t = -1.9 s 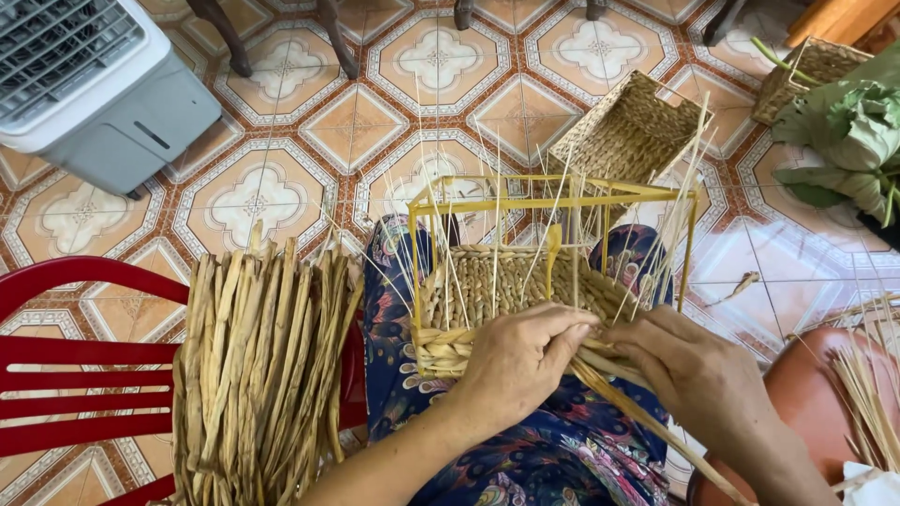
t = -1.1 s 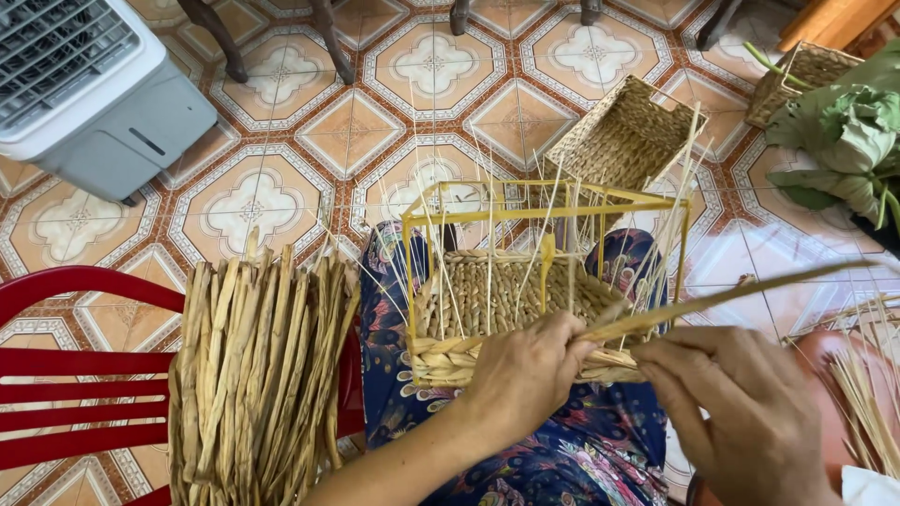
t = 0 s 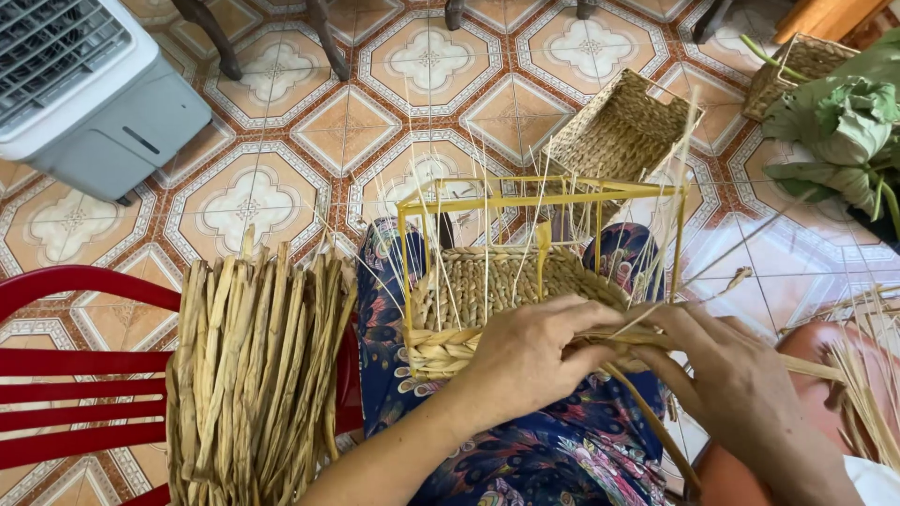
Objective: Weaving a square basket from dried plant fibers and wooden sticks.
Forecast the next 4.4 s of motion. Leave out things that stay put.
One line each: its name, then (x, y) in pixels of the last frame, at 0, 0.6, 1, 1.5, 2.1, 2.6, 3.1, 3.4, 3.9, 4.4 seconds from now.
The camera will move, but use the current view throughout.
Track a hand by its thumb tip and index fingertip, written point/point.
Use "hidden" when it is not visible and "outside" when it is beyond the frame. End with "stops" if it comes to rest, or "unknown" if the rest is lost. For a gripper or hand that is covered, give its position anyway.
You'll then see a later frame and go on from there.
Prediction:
dried fiber weaving strand: (661, 340) (687, 334) (644, 344) (717, 323) (663, 329) (656, 338) (675, 331) (748, 306) (707, 289) (671, 334)
left hand: (606, 349)/(615, 326) (574, 335)/(554, 310) (604, 331)/(599, 328) (588, 346)/(591, 334) (615, 339)/(617, 334) (586, 318)/(579, 299) (642, 342)/(624, 341) (626, 337)/(616, 330) (619, 329)/(616, 316) (631, 333)/(633, 331)
right hand: (638, 360)/(648, 321) (659, 372)/(663, 347) (678, 372)/(664, 350) (643, 328)/(634, 294) (687, 348)/(683, 310) (689, 373)/(693, 349) (673, 363)/(678, 337) (665, 330)/(660, 301) (672, 317)/(658, 304) (692, 344)/(696, 310)

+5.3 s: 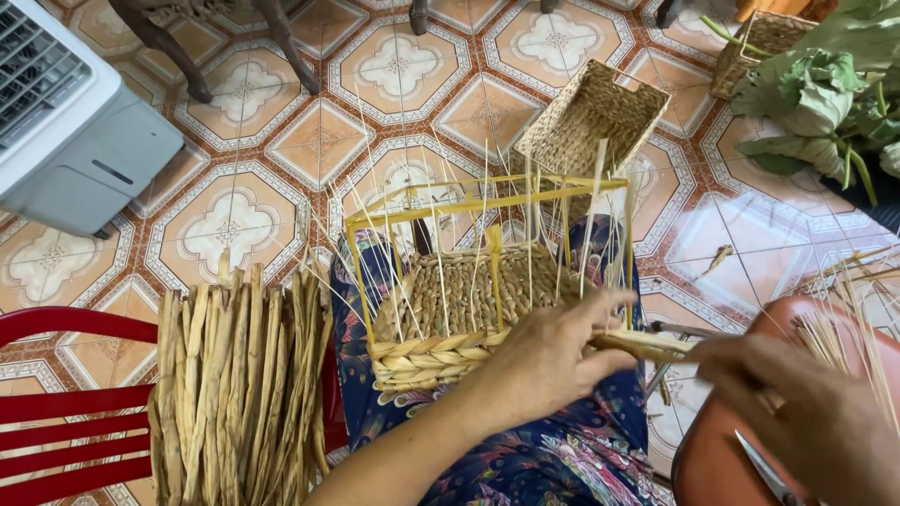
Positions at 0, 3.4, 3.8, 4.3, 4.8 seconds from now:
long dried fiber strand: hidden (305, 294) (550, 407) (586, 376) (743, 371)
dried fiber weaving strand: (654, 347) (676, 357) (688, 383) stops
left hand: (626, 352)/(627, 299) (274, 333)/(290, 321) (504, 458)/(532, 458) (515, 399)/(535, 414) (596, 377)/(599, 357)
right hand: (696, 381)/(697, 359) (702, 379)/(693, 348) (594, 360)/(577, 333) (639, 397)/(639, 363) (734, 481)/(709, 447)

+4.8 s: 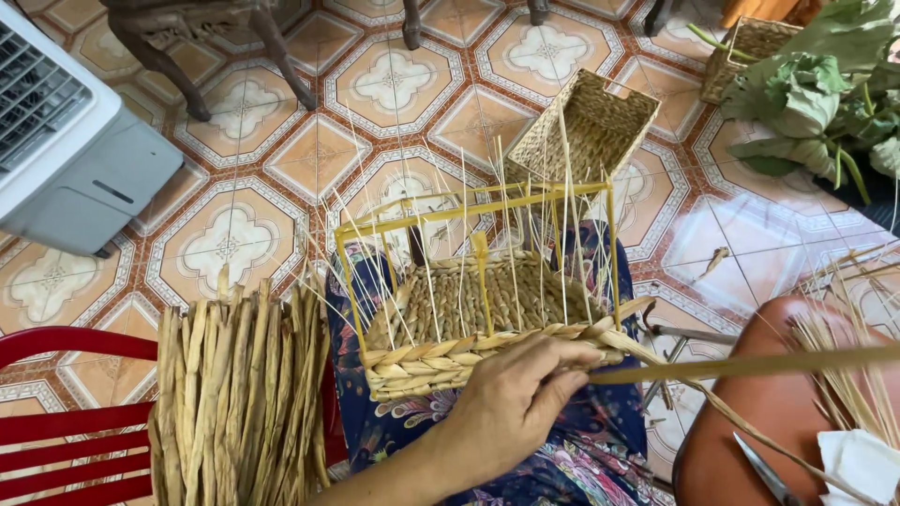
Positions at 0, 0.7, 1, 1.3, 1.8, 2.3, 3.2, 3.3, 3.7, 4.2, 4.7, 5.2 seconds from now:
unfinished woven basket with yellow frame: (485, 292) (486, 285) (490, 286) (487, 287) (486, 288) (485, 292) (375, 264) (422, 254) (488, 239) (477, 276) (453, 269) (455, 265)
long dried fiber strand: (731, 367) (668, 324) (673, 323) (673, 324) (767, 339) (709, 333) (640, 233) (610, 228) (534, 342) (414, 393) (431, 391) (420, 389)
dried fiber weaving strand: (731, 415) (731, 415) (731, 415) (731, 415) (731, 415) (661, 339) hidden hidden hidden hidden hidden hidden
left hand: (590, 378)/(593, 358) (608, 302)/(603, 295) (600, 307)/(602, 295) (597, 306)/(599, 294) (609, 300)/(601, 300) (606, 309)/(608, 311) (503, 224)/(495, 225) (448, 231)/(427, 230) (392, 275)/(375, 261) (344, 306)/(349, 289) (358, 317)/(356, 307) (359, 317)/(359, 306)
right hand: (733, 480)/(707, 447) (641, 320)/(628, 313) (633, 316)/(618, 314) (625, 319)/(618, 323) (629, 320)/(620, 312) (686, 362)/(681, 344) (621, 327)/(620, 298) (630, 309)/(645, 272) (729, 274)/(689, 267) (644, 313)/(658, 306) (597, 323)/(609, 310) (402, 306)/(395, 284)

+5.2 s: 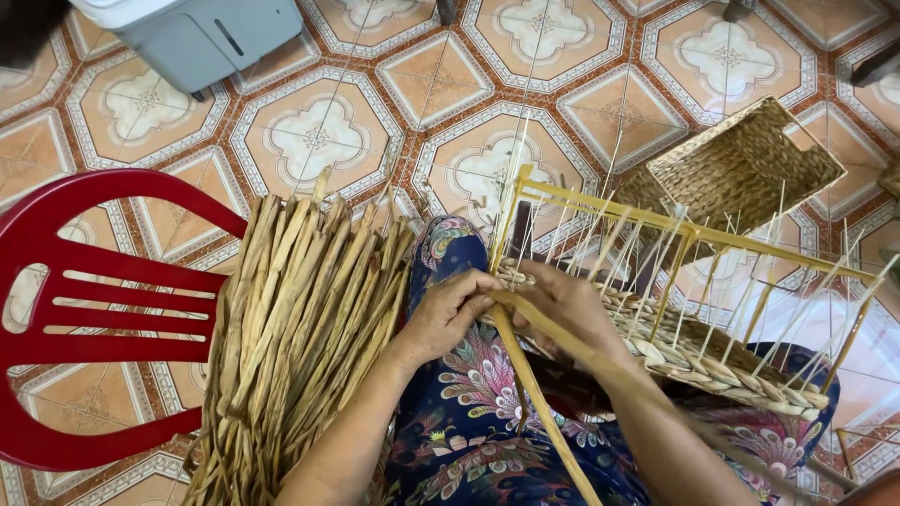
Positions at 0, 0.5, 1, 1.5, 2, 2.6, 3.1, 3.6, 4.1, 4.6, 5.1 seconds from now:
unfinished woven basket with yellow frame: (672, 309) (661, 308) (664, 307) (667, 311) (675, 310) (668, 310) (669, 311) (673, 308) (661, 319) (689, 298) (673, 305)
long dried fiber strand: (541, 408) (539, 404) (544, 400) (550, 343) (616, 281) (592, 292) (558, 329) (682, 416) (570, 343) (613, 334) (552, 330)
left hand: (493, 300)/(497, 288) (504, 296)/(509, 290) (502, 281)/(510, 283) (507, 294)/(516, 289) (525, 304)/(518, 293) (529, 292)/(531, 293) (533, 302)/(542, 303) (518, 289)/(526, 298) (507, 292)/(519, 297) (531, 285)/(528, 263) (539, 307)/(532, 303)
right hand: (530, 301)/(526, 271) (530, 336)/(524, 313) (565, 348)/(569, 337) (563, 362)/(548, 344) (629, 291)/(588, 296) (559, 331)/(540, 324) (563, 339)/(573, 313) (549, 336)/(549, 309) (592, 370)/(623, 374) (563, 378)/(582, 350) (575, 343)/(573, 319)

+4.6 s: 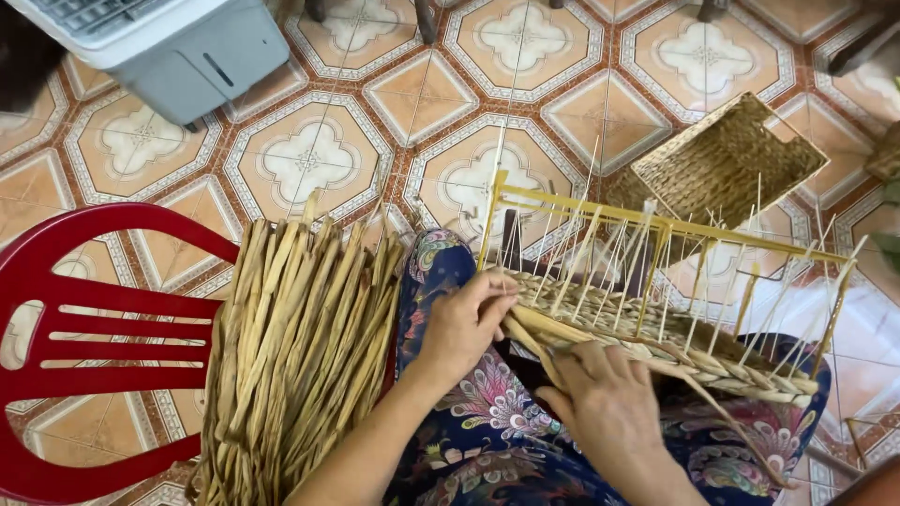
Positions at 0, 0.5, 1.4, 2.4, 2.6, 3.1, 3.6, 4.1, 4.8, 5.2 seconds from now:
long dried fiber strand: (591, 342) (533, 343) (637, 355) (611, 299) (661, 257) (651, 323) (645, 387) (606, 350) (646, 224) (600, 338)
left hand: (510, 300)/(507, 279) (520, 321)/(513, 317) (527, 323)/(533, 319) (543, 328)/(534, 321) (531, 317)/(529, 311) (540, 315)/(547, 313) (533, 312)/(531, 305) (557, 331)/(558, 331) (558, 314)/(559, 306) (559, 327)/(564, 322)
right hand: (547, 388)/(564, 360) (553, 353)/(550, 331) (629, 356)/(617, 344) (599, 353)/(592, 335) (569, 338)/(563, 323) (614, 333)/(604, 312) (635, 388)/(611, 393) (637, 370)/(635, 342) (588, 348)/(574, 334) (607, 356)/(625, 329)

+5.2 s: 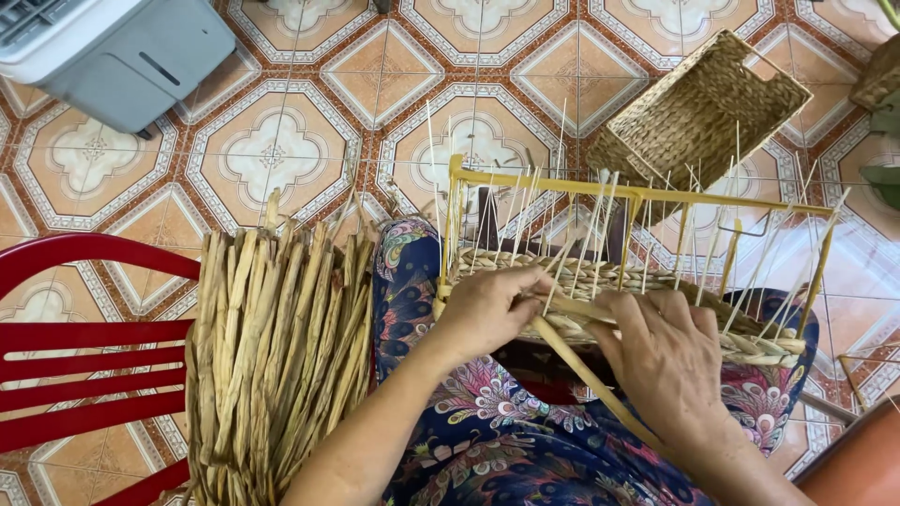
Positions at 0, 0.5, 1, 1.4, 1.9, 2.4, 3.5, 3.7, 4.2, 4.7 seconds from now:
long dried fiber strand: (584, 309) (620, 316) (598, 296) (656, 257) (629, 301) (629, 323) (682, 224) (690, 236) (640, 227) (634, 305)
left hand: (540, 301)/(546, 296) (534, 295)/(531, 274) (570, 319)/(557, 314) (557, 295)/(558, 290) (561, 302)/(563, 304) (541, 285)/(542, 278) (578, 296)/(564, 296) (584, 298)/(572, 283) (586, 292)/(581, 287) (597, 306)/(602, 302)
right hand: (592, 329)/(608, 298) (596, 359)/(618, 328) (614, 328)/(614, 305) (578, 305)/(582, 291) (637, 318)/(654, 282) (674, 349)/(702, 329) (630, 338)/(638, 314) (618, 368)/(620, 354) (612, 301)/(604, 304) (632, 319)/(655, 293)

